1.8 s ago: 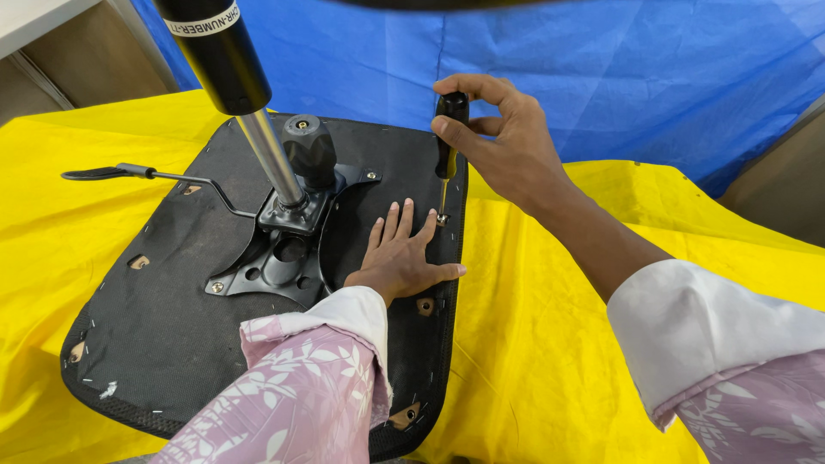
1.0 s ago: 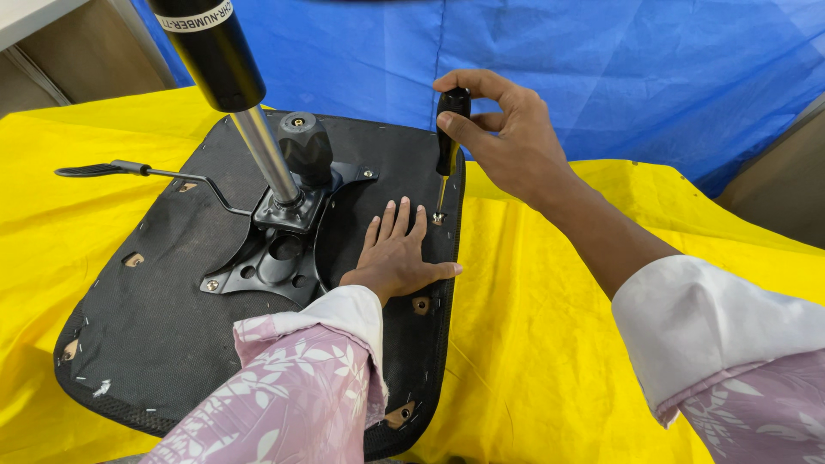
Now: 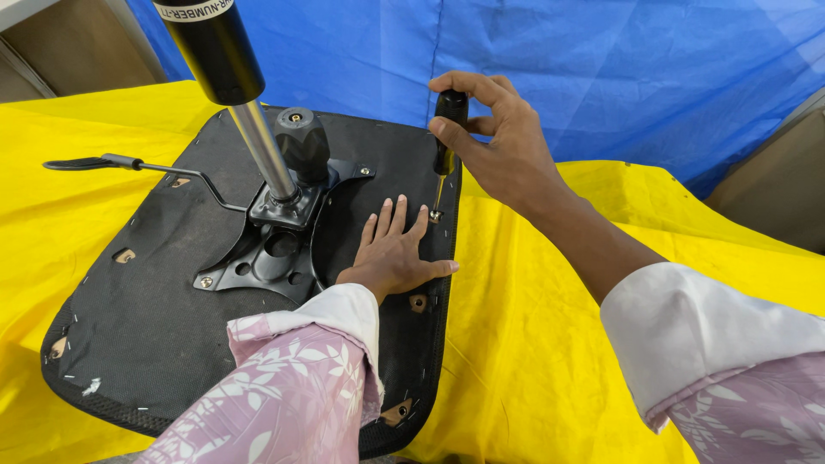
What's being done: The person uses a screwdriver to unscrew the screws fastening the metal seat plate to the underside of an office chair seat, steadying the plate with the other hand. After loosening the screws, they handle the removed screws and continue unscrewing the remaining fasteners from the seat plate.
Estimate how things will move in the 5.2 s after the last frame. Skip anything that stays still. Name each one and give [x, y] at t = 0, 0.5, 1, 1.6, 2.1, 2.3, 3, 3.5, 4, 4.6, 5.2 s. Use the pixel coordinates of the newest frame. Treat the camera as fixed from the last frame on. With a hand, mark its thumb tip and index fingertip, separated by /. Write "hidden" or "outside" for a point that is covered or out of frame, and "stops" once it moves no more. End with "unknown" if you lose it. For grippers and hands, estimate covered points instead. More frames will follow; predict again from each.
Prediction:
right hand: [434, 127]/[433, 89] [431, 121]/[428, 85] [438, 116]/[425, 85] [438, 111]/[431, 72] [428, 119]/[427, 89] [434, 114]/[427, 85] [439, 118]/[434, 78] [438, 120]/[437, 82] [436, 120]/[436, 90] [437, 120]/[434, 84] [437, 116]/[441, 85]

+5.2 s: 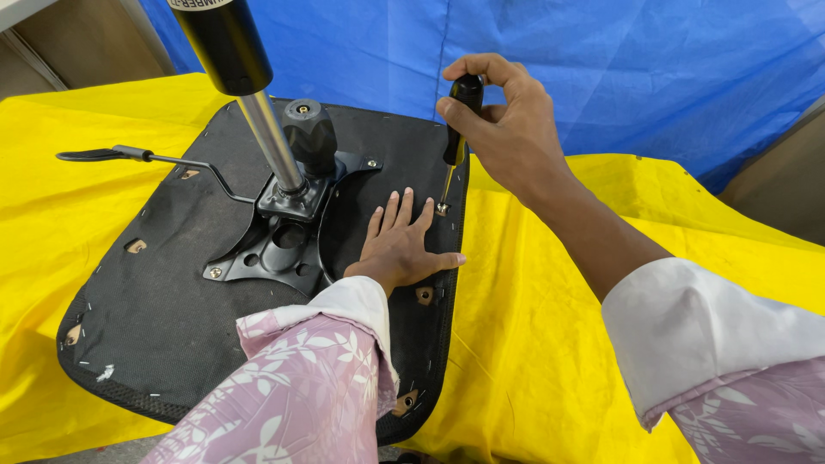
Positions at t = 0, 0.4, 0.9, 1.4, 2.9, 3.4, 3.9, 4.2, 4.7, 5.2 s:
right hand: [445, 107]/[451, 75] [453, 102]/[452, 64] [441, 106]/[438, 60] [442, 102]/[438, 65] [449, 99]/[447, 58] [449, 98]/[446, 48] [448, 97]/[445, 48] [442, 97]/[441, 70] [446, 94]/[443, 68] [455, 89]/[448, 49]

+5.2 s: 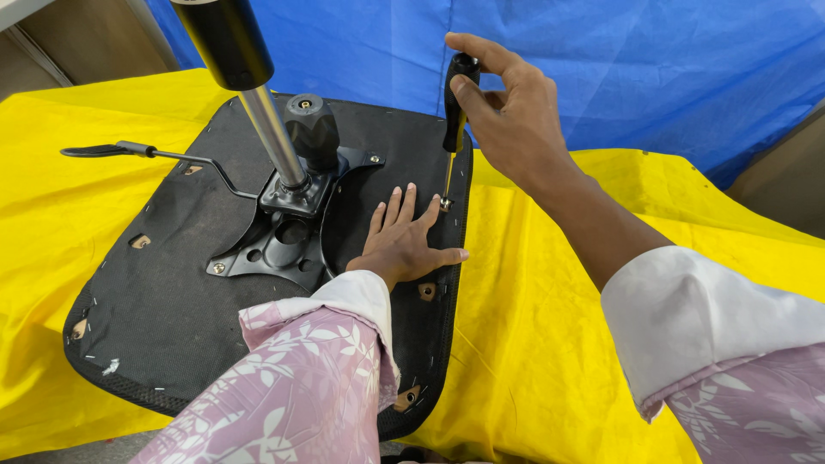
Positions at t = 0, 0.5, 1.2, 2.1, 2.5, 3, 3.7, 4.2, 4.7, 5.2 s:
right hand: [458, 82]/[452, 42] [448, 89]/[448, 58] [448, 90]/[445, 57] [435, 95]/[422, 59] [435, 97]/[430, 64] [440, 99]/[439, 65] [441, 100]/[438, 67] [455, 91]/[437, 63] [452, 95]/[446, 53] [436, 84]/[438, 50]

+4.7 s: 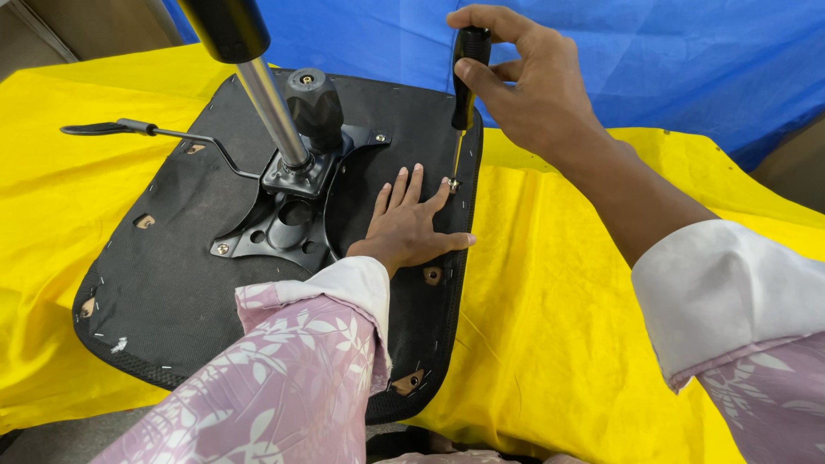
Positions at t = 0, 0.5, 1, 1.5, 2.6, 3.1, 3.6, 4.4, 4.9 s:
black-handled screwdriver: [464, 104] [460, 102] [446, 106] [443, 105] [446, 110] [447, 105] [446, 106] [456, 102] [460, 99]
right hand: [460, 69]/[455, 21] [443, 56]/[447, 18] [432, 57]/[422, 20] [433, 69]/[432, 22] [427, 74]/[431, 31] [428, 69]/[434, 27] [429, 71]/[434, 31] [443, 60]/[443, 23] [456, 54]/[451, 21]

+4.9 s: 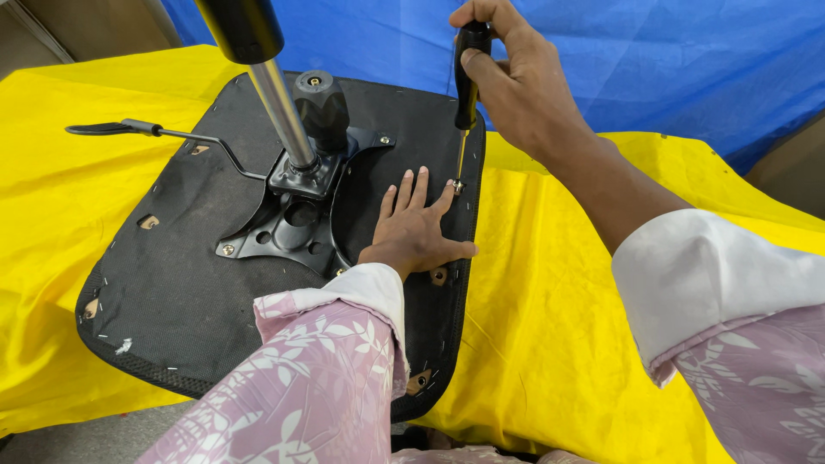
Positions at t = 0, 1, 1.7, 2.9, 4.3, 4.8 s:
right hand: [463, 59]/[458, 26] [456, 66]/[448, 18] [445, 66]/[445, 22] [456, 61]/[461, 24] [461, 74]/[465, 34] [464, 73]/[468, 36]

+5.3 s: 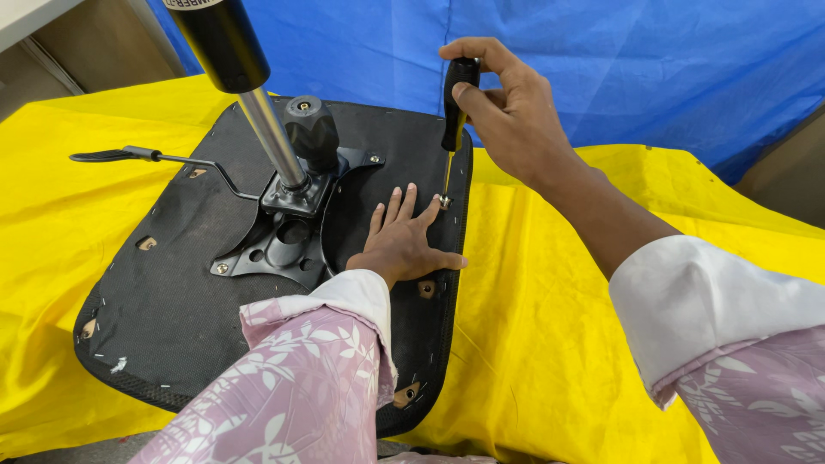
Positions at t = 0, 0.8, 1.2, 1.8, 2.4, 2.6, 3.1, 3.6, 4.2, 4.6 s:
right hand: [460, 90]/[446, 57] [443, 94]/[443, 68] [446, 88]/[437, 52] [448, 95]/[431, 57] [445, 96]/[436, 61] [440, 98]/[436, 64] [443, 93]/[432, 53] stops

